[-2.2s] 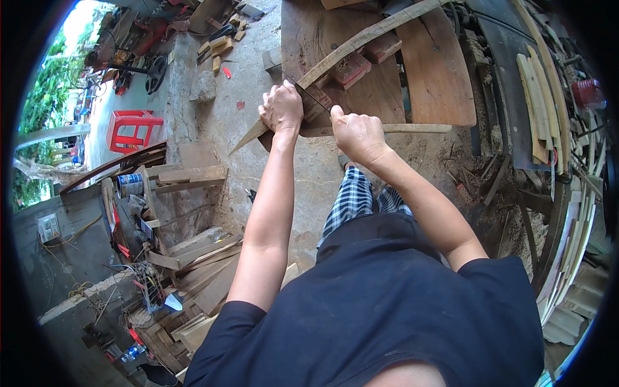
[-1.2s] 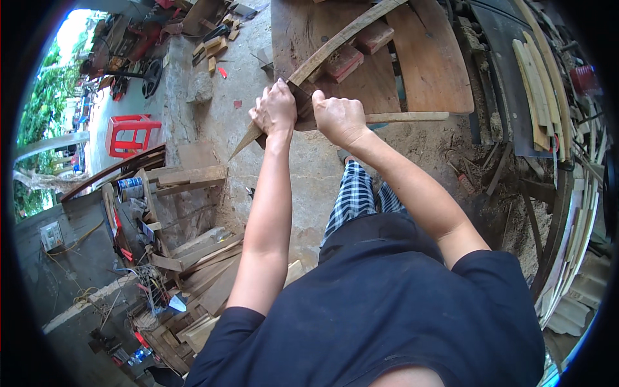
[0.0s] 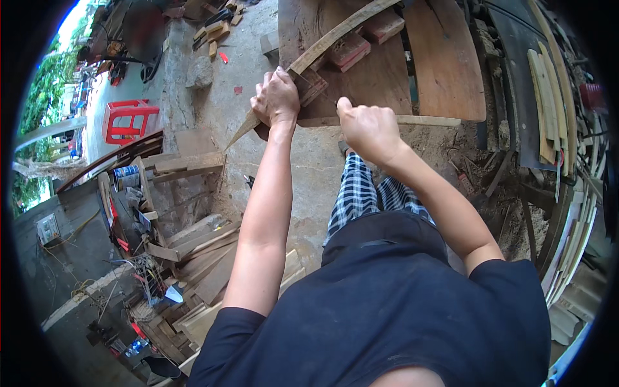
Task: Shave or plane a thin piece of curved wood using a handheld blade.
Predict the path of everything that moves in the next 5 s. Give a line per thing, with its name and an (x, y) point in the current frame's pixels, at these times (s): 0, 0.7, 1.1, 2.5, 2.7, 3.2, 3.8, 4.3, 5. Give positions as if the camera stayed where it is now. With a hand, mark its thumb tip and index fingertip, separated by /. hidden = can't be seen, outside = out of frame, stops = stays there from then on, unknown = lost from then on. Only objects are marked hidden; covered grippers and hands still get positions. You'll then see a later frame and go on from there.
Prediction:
thin-bladed hand saw: (325, 98) (304, 80) (305, 81) (321, 91) (300, 73) (302, 77) (325, 92) (318, 91) (304, 80)
right hand: (340, 110)/(342, 106) (325, 93)/(328, 89) (328, 97)/(330, 95) (342, 110)/(343, 107) (319, 85)/(321, 83) (324, 89)/(325, 88) (344, 110)/(346, 106) (339, 107)/(341, 103) (327, 95)/(330, 92)

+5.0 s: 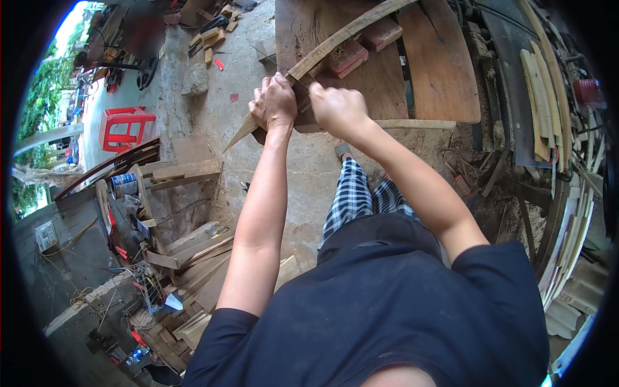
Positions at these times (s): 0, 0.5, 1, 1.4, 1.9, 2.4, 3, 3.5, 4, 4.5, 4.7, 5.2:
thin-bladed hand saw: (301, 87) (309, 94) (320, 100) (312, 94) (318, 100) (312, 93) (304, 77) (303, 82) (304, 90) (319, 99) (304, 81) (301, 75)
right hand: (324, 102)/(327, 98) (335, 112)/(336, 109) (340, 117)/(342, 114) (337, 113)/(339, 111) (339, 115)/(340, 114) (335, 112)/(335, 110) (320, 90)/(322, 87) (321, 96)/(324, 93) (330, 108)/(331, 106) (342, 118)/(343, 115) (326, 98)/(327, 94) (318, 88)/(320, 86)

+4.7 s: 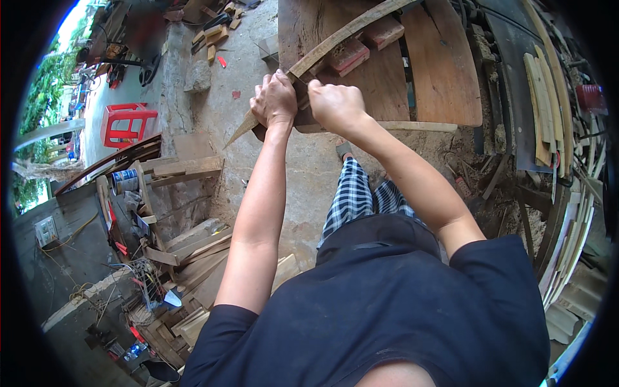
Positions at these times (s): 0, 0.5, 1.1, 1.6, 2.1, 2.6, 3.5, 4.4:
thin-bladed hand saw: (301, 84) (298, 79) (312, 100) (309, 97) (298, 82) stops
right hand: (322, 101)/(323, 97) (314, 92)/(317, 89) (332, 117)/(335, 114) (331, 114)/(332, 110) (315, 97)/(319, 97) (314, 93)/(316, 90) (316, 95)/(317, 93) (316, 98)/(318, 96)

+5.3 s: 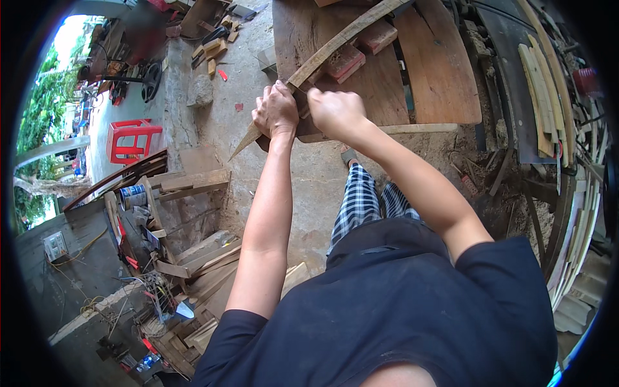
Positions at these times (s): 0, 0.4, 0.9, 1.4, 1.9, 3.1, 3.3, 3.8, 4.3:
thin-bladed hand saw: (300, 93) (298, 90) (307, 95) (319, 101) (314, 94) (309, 93) (297, 82) stops
right hand: (324, 108)/(325, 103) (321, 104)/(323, 101) (333, 112)/(333, 108) (341, 117)/(343, 113) (336, 108)/(338, 106) (326, 104)/(329, 102) (315, 93)/(319, 91) stops

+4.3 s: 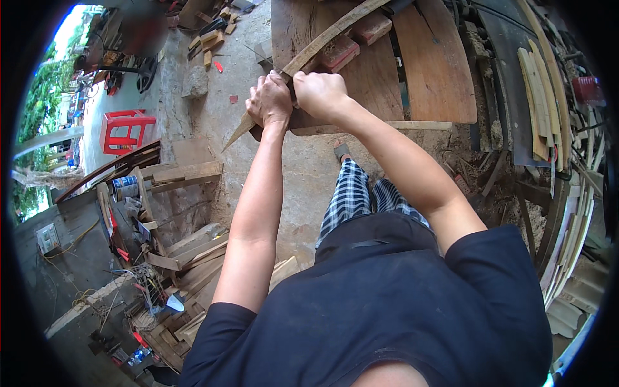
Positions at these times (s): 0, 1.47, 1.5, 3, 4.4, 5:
thin-bladed hand saw: (288, 80) (306, 93) (300, 90) (286, 82) (292, 88) (310, 98)
right hand: (304, 92)/(307, 91) (321, 107)/(323, 104) (318, 104)/(321, 101) (304, 92)/(306, 90) (313, 102)/(316, 99) (331, 115)/(333, 112)

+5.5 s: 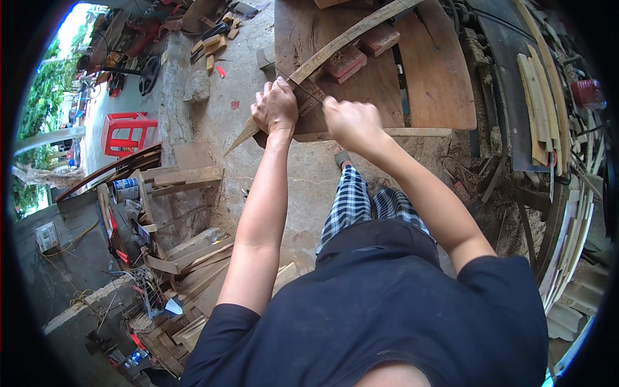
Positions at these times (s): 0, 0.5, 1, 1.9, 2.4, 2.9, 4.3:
thin-bladed hand saw: (311, 96) (300, 89) (296, 86) (294, 89) (295, 92) (307, 96) (296, 83)
right hand: (333, 115)/(334, 113) (320, 102)/(321, 99) (313, 98)/(315, 95) (312, 99)/(315, 97) (316, 103)/(317, 101) (327, 110)/(329, 109) (314, 95)/(317, 95)

